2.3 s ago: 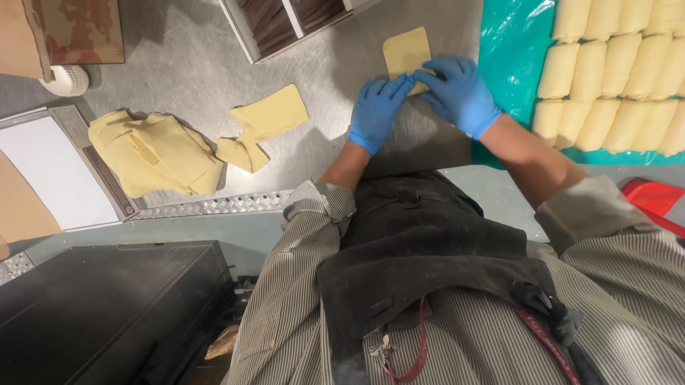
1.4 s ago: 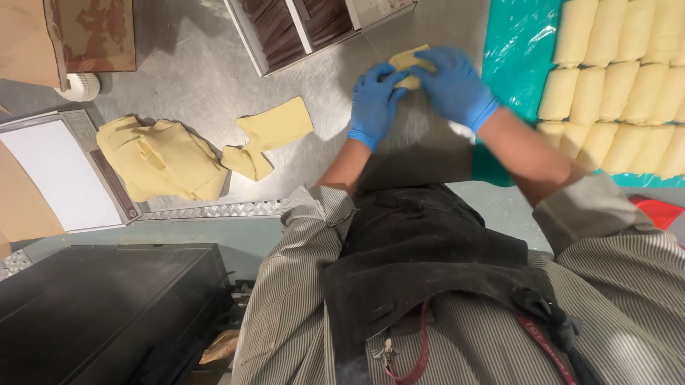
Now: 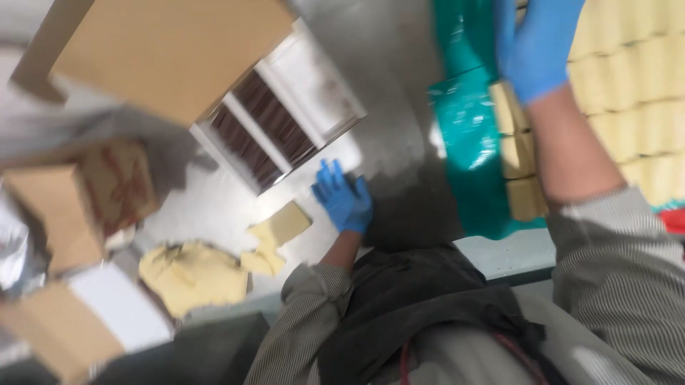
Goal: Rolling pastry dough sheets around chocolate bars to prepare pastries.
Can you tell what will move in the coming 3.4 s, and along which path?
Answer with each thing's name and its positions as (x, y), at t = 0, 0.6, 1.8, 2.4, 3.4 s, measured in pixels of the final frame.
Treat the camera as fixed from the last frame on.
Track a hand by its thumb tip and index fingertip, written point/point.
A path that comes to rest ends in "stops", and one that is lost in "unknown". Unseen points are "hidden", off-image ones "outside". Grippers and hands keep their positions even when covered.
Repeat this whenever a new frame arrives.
pastry dough sheet: (281, 226) (281, 226) (398, 204) (382, 192) (382, 192)
left hand: (362, 181)/(334, 161) (372, 173)/(349, 158) (393, 212)/(387, 196) (287, 251)/(257, 233) (383, 224)/(369, 205)

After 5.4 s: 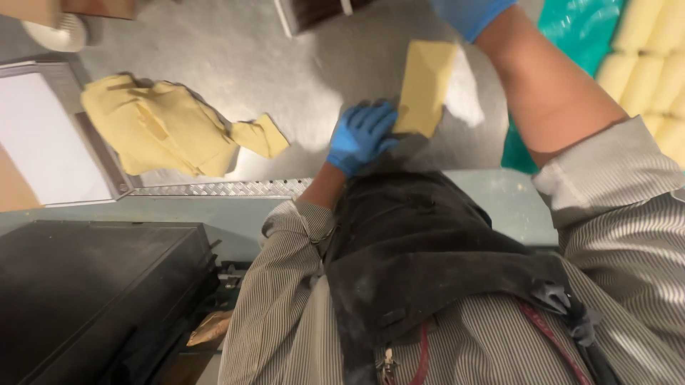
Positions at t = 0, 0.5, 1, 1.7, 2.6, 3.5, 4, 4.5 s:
pastry dough sheet: (425, 88) (417, 84) (424, 57) (412, 94) (414, 93) (409, 90) (420, 111) (420, 104)
dark chocolate stick: hidden (476, 89) (463, 14) (416, 130) (421, 127) hidden hidden hidden
left hand: (395, 135)/(393, 109) (413, 116)/(411, 111) (403, 68)/(415, 48) (402, 135)/(400, 115) (401, 137)/(401, 130) (413, 155)/(415, 128) (414, 170)/(418, 141) (406, 158)/(403, 129)

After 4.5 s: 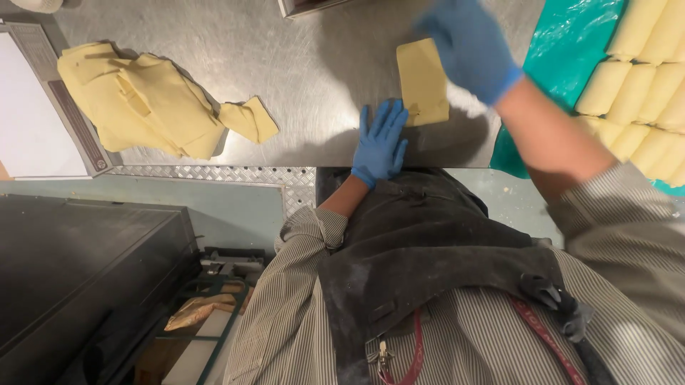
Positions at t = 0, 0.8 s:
left hand: (406, 139)/(404, 109) (414, 119)/(418, 98)
right hand: (430, 28)/(425, 24) (431, 114)/(434, 100)

